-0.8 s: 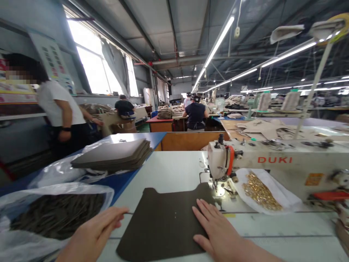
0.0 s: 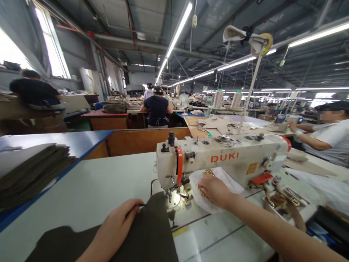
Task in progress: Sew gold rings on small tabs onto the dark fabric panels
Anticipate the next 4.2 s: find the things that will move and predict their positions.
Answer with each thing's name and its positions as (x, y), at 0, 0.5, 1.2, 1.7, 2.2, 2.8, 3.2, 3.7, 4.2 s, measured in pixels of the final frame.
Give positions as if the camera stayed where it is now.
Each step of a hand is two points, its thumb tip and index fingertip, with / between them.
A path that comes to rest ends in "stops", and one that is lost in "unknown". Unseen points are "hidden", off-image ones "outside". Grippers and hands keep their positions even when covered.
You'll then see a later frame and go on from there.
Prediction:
dark fabric panel: (117, 240) (114, 242) (108, 259) (109, 261) stops
small dark fabric tab: (143, 206) (143, 205) (144, 208) (149, 220) (146, 219) (150, 226) (147, 226) (144, 231) (146, 230)
gold ring: hidden hidden (202, 183) (157, 219) (152, 219) (149, 225) stops
left hand: (136, 207)/(143, 207) (137, 207)/(144, 207) (140, 213)/(144, 213) (144, 223)/(145, 226) (144, 221)/(145, 225) (149, 227)/(146, 232) (148, 224)/(141, 229) (151, 228)/(146, 229) (144, 236)/(140, 237)
right hand: (203, 186)/(202, 191) (200, 189)/(202, 191) (208, 185)/(202, 187) (157, 226)/(159, 222) (151, 219)/(152, 219) (148, 225)/(149, 226) (147, 225)/(147, 225) (146, 227)/(150, 227) (149, 232)/(151, 235)

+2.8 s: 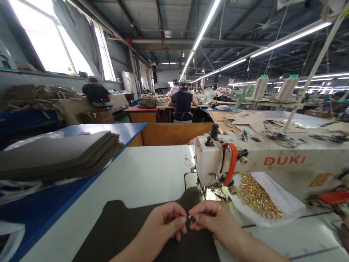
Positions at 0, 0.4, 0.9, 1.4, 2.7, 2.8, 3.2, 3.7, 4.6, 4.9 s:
dark fabric panel: (153, 236) (153, 236) (153, 236) (153, 236) (153, 236) (153, 236) (150, 243) (148, 249) stops
small dark fabric tab: (191, 218) (188, 217) (185, 222) (187, 220) (194, 224) (197, 224) (204, 212) stops
gold ring: (190, 217) (187, 217) (188, 217) (187, 217) (190, 228) (192, 227) (199, 214) hidden hidden hidden
left hand: (190, 219)/(186, 222) (190, 216)/(182, 218) (193, 221)/(186, 220) (185, 226)/(181, 225) (191, 219)/(191, 217) (191, 210)/(193, 208) (192, 223)/(196, 206) (201, 212)/(204, 220) stops
right hand: (191, 218)/(188, 217) (190, 217)/(187, 216) (188, 219)/(189, 218) (191, 223)/(192, 228) (200, 226)/(200, 233) (204, 227)/(203, 232) (209, 217)/(209, 218) unknown

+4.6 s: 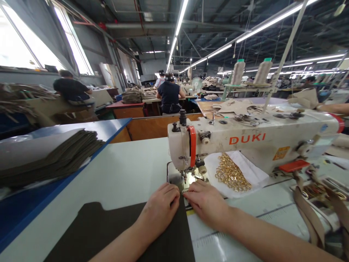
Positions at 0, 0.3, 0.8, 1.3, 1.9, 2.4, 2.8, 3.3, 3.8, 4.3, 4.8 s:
dark fabric panel: (130, 233) (130, 233) (129, 232) (129, 227) (130, 227) (130, 231) (137, 215) (141, 204) (140, 206) (139, 210) (141, 206)
small dark fabric tab: (182, 194) (182, 194) (182, 193) (180, 191) (181, 191) (180, 194) (184, 186) (185, 179) (185, 179) (184, 182) (184, 182)
left hand: (178, 195)/(180, 203) (179, 194)/(180, 202) (178, 193)/(181, 202) (179, 194)/(181, 202) (180, 194)/(182, 202) (177, 197)/(184, 200) (182, 189)/(187, 192) (183, 180)/(187, 184) (184, 180)/(187, 184) (179, 188)/(185, 182) (178, 190)/(185, 184)
right hand: (188, 198)/(187, 203) (187, 199)/(187, 203) (198, 228)/(191, 222) (184, 220)/(183, 221) (184, 219)/(182, 219) (184, 211)/(181, 206) (188, 202)/(186, 197) (190, 193)/(186, 190) (190, 193)/(187, 189) (189, 202)/(186, 200) (188, 203)/(187, 200)

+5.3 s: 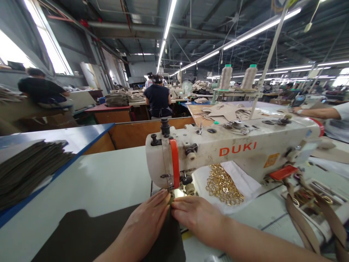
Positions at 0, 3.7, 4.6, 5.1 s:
dark fabric panel: (115, 236) (109, 177) stops

